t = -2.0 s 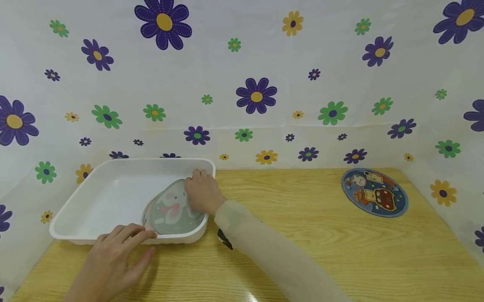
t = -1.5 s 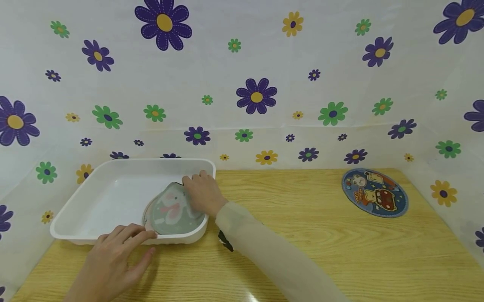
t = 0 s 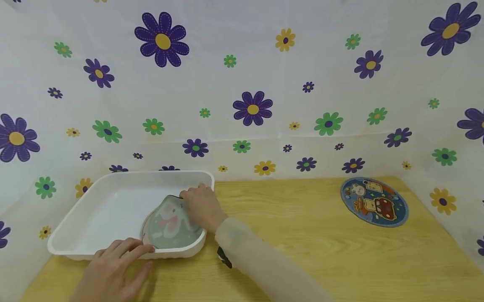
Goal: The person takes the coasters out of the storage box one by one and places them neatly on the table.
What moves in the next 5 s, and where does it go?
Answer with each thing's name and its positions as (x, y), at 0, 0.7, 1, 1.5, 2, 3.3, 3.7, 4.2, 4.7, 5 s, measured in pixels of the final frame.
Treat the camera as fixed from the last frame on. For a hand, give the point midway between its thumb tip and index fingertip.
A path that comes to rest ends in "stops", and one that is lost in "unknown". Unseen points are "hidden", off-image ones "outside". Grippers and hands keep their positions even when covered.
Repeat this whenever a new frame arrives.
green round coaster with white rabbit: (174, 222) (173, 223) (173, 223) (173, 222) (171, 221) (167, 216) (167, 212) (173, 207) (180, 204) (183, 202)
right hand: (182, 199) (175, 197) (175, 197) (172, 199) (168, 197) (166, 187) (170, 183) (186, 177) (196, 178) (201, 179)

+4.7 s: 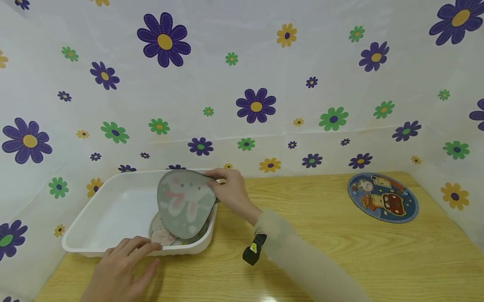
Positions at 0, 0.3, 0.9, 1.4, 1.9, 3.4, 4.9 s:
green round coaster with white rabbit: (186, 202) (189, 200) (192, 199) (199, 197) (207, 194) (233, 186) (257, 183)
right hand: (201, 177) (206, 177) (211, 176) (218, 175) (225, 173) (251, 169) (273, 168)

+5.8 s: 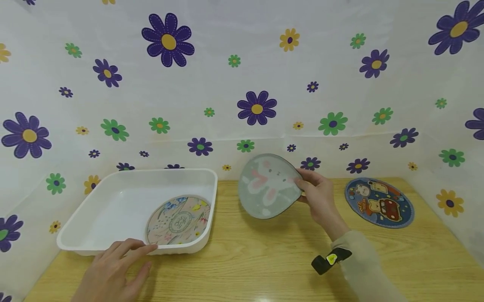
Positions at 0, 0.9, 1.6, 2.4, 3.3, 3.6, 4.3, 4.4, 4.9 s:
green round coaster with white rabbit: (269, 186) (285, 186) (294, 188) (302, 190) (310, 192) (311, 193) (314, 194) stops
right hand: (286, 173) (300, 175) (308, 177) (316, 179) (322, 180) (323, 181) (326, 182) stops

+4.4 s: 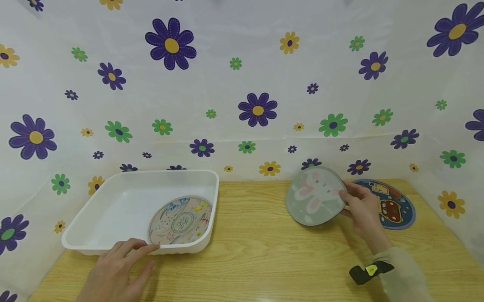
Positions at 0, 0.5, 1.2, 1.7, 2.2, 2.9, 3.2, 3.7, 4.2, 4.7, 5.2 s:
green round coaster with white rabbit: (316, 195) (317, 197) (318, 200) (318, 203) stops
right hand: (328, 183) (329, 184) (330, 185) (329, 187) (329, 190) (334, 201) stops

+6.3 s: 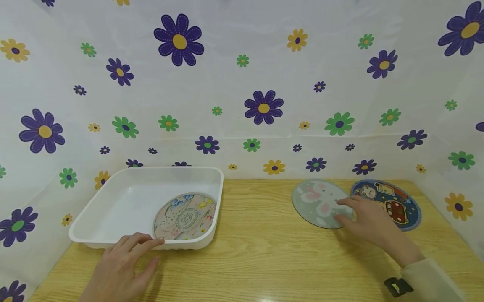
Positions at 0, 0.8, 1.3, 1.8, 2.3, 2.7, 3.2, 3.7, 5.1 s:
right hand: (321, 206) (310, 205) (305, 204) (301, 205) (294, 204) (289, 203) (281, 201) (275, 199) (244, 196)

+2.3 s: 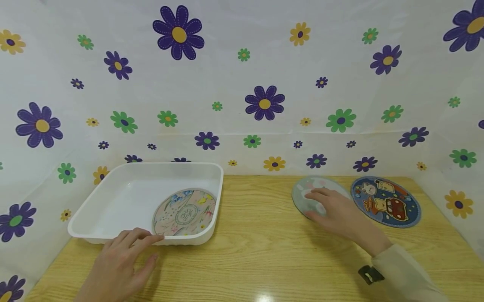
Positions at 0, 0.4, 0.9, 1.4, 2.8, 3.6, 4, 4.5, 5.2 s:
right hand: (294, 201) (289, 200) (281, 198) (275, 196) (244, 193) (214, 196) (202, 198) (191, 199) (180, 196)

